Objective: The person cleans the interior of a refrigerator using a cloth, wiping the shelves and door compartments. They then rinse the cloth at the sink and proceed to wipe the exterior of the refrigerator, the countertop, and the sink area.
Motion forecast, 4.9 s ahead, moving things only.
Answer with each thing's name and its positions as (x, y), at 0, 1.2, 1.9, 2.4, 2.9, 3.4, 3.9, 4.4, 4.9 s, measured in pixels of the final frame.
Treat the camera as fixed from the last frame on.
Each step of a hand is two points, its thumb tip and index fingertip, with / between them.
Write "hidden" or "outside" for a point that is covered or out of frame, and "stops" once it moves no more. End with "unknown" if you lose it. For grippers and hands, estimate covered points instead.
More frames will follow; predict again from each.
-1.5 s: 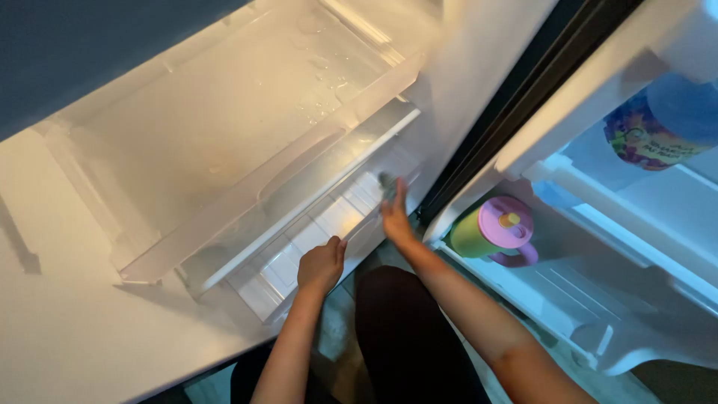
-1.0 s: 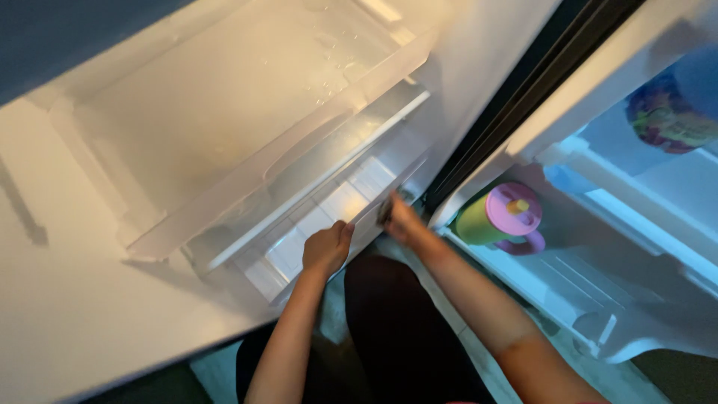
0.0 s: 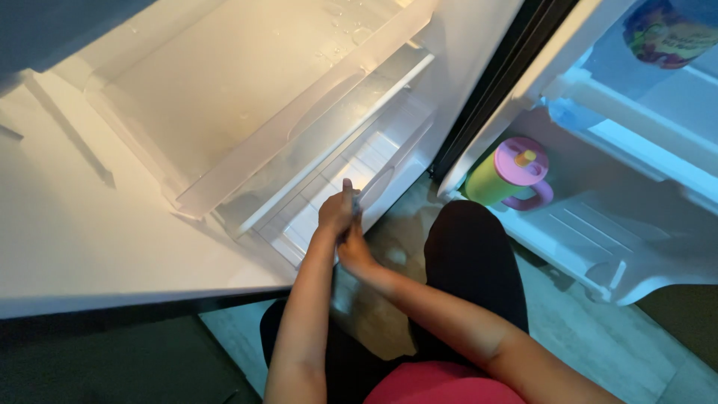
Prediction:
checkered cloth: (355, 213) hidden (415, 167) (366, 209) (389, 182) (382, 182) (361, 196) (358, 192) (343, 199)
clear plastic crisper drawer: (346, 189) (350, 189) (357, 194) (359, 169) (356, 170) (354, 164) (327, 164) (312, 165) (306, 174)
left hand: (347, 182)/(360, 195) (369, 201)/(361, 205) (367, 206)/(362, 203) (361, 194)/(358, 187) (357, 196)/(353, 191) (354, 189)/(352, 187) (342, 182)/(338, 181) (335, 182)/(330, 185) (329, 188)/(320, 191)
right hand: (338, 231)/(355, 201) (303, 267)/(309, 248) (413, 156)/(400, 162) (386, 181)/(356, 200) (388, 178)/(379, 185) (376, 179)/(388, 169) (346, 188)/(344, 189) (347, 197)/(342, 194) (341, 218)/(338, 220)

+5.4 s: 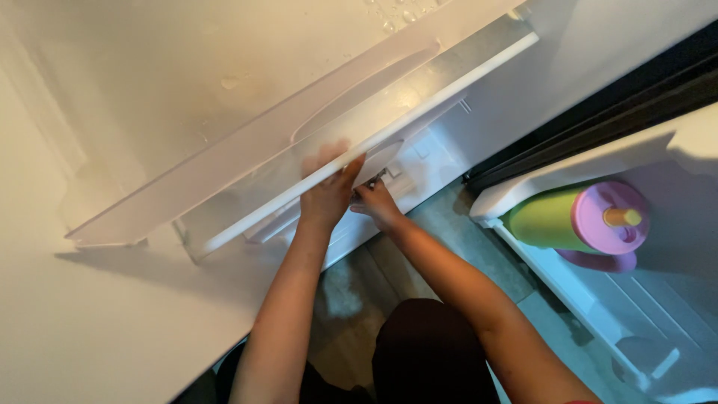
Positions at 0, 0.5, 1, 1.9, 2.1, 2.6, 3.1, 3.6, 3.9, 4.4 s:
checkered cloth: (369, 187) (418, 158) (427, 158) (401, 161) (404, 154) (291, 220) (279, 223) (148, 255) hidden hidden
clear plastic crisper drawer: (359, 171) (359, 137) (292, 206) stops
left hand: (349, 174)/(360, 153) (358, 163)/(349, 141) (370, 186)/(362, 165) (311, 266)/(305, 256) (304, 264)/(300, 255) (286, 244)/(280, 228) (282, 277)/(280, 257) outside unknown
right hand: (356, 182)/(357, 178) (411, 170)/(423, 149) (425, 179)/(435, 156) (394, 177)/(409, 157) (397, 168)/(414, 150) (309, 235)/(293, 220) (298, 240)/(282, 220) (190, 328)/(178, 265) unknown

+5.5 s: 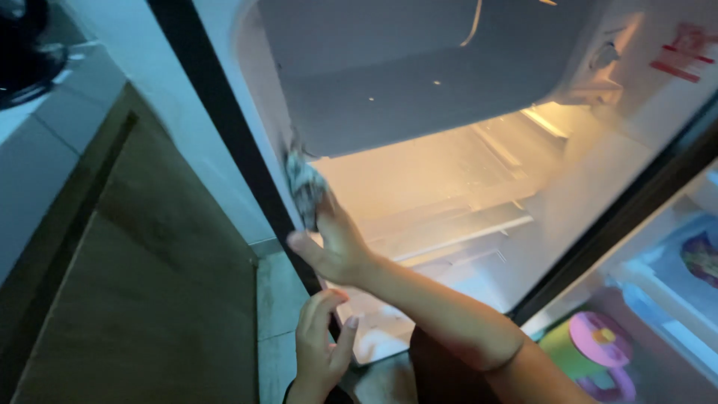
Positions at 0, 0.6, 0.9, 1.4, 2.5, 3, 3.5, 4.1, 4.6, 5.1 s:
checkered cloth: (304, 185) (336, 263) (447, 242) (403, 265) (509, 230) (489, 248) (497, 202) (450, 219) (514, 152) (490, 196)
left hand: (352, 317)/(341, 300) (349, 331)/(356, 326) (378, 339)/(379, 341) (411, 349)/(408, 344) (468, 264)/(447, 241) (471, 264)/(443, 238) (424, 237)/(440, 229) (419, 235)/(450, 228) (418, 236)/(446, 231) (423, 234)/(452, 230)
right hand: (288, 243)/(295, 184) (339, 291)/(335, 262) (462, 247)/(456, 233) (424, 270)/(412, 254) (511, 231)/(497, 222) (502, 236)/(486, 229) (507, 210)/(514, 195) (457, 225)/(455, 210) (519, 152)/(510, 152) (496, 203)/(496, 198)

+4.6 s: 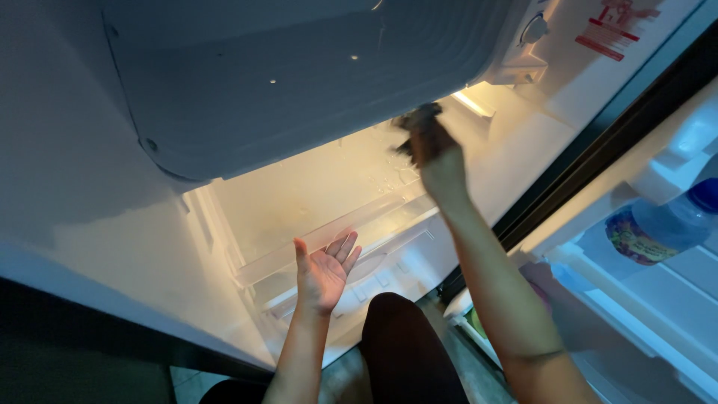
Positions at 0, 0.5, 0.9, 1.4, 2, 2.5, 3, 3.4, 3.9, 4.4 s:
checkered cloth: (415, 126) (389, 179) (368, 190) (263, 241) (453, 242) outside (663, 103) (643, 122) (544, 120) (545, 163)
left hand: (294, 241)/(337, 224) (302, 235)/(344, 223) (280, 242)/(332, 224) (256, 259)/(328, 224) (420, 270)/(437, 254) outside (676, 135)/(688, 76) (630, 145)/(659, 89) (541, 135)/(535, 87) (543, 172)/(551, 142)
right hand: (421, 125)/(411, 125) (395, 189)/(396, 182) (380, 180)/(382, 188) (272, 232)/(290, 238) (485, 243)/(487, 231) (677, 339)/(677, 299) (637, 332)/(587, 304) (616, 321)/(569, 305) (597, 315)/(554, 307) (572, 320)/(530, 315)

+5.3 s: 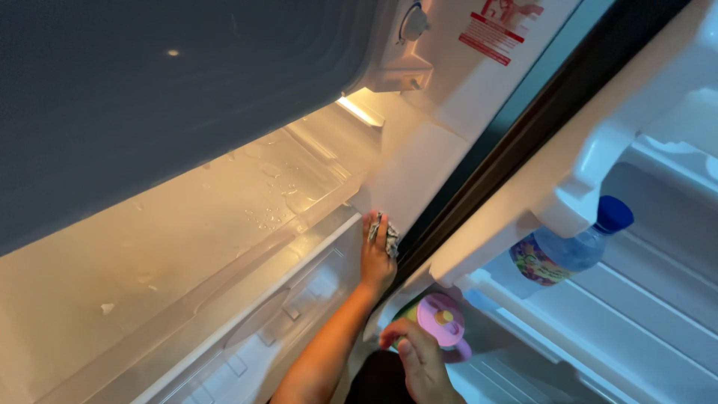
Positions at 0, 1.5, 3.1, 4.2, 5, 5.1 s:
checkered cloth: (385, 236) (324, 275) (376, 188) hidden hidden hidden
left hand: (391, 238)/(388, 211) (329, 282)/(315, 258) (376, 201)/(385, 195) unknown
right hand: (406, 343)/(386, 341) (326, 326)/(315, 329) (421, 274)/(393, 276) unknown

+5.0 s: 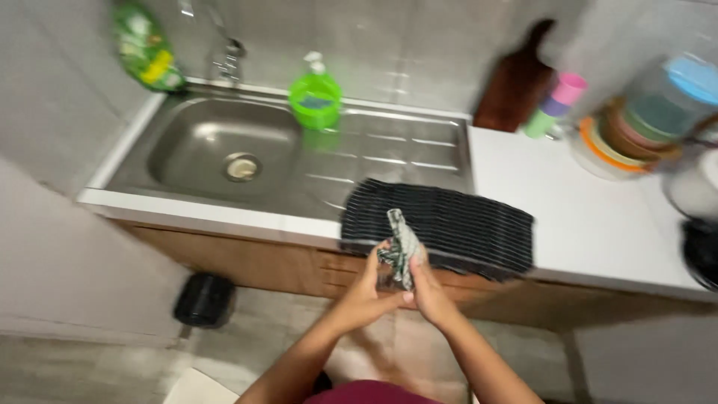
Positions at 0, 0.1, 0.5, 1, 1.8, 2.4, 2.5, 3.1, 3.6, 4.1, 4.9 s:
checkered cloth: (399, 250) (363, 239) (291, 177) (268, 86) (248, 53) (264, 93) (263, 92) (261, 93) (263, 59) (272, 101) (281, 155)
left hand: (408, 295)/(386, 238) (374, 276)/(358, 228) (282, 185)/(281, 191) (250, 54)/(250, 57) (237, 63)/(264, 80) (263, 80)/(281, 92) (271, 98)/(281, 103) (271, 99)/(277, 89) (267, 72)/(267, 48) (268, 98)/(274, 84) (279, 150)/(285, 157)
right hand: (417, 259)/(405, 244) (374, 247)/(368, 226) (295, 177)/(312, 137) (268, 119)/(269, 58) (261, 70)/(265, 54) (266, 82)/(269, 70) (261, 79)/(263, 63) (275, 87)/(265, 73) (269, 54)/(265, 43) (265, 113)/(266, 116) (300, 146)/(310, 148)

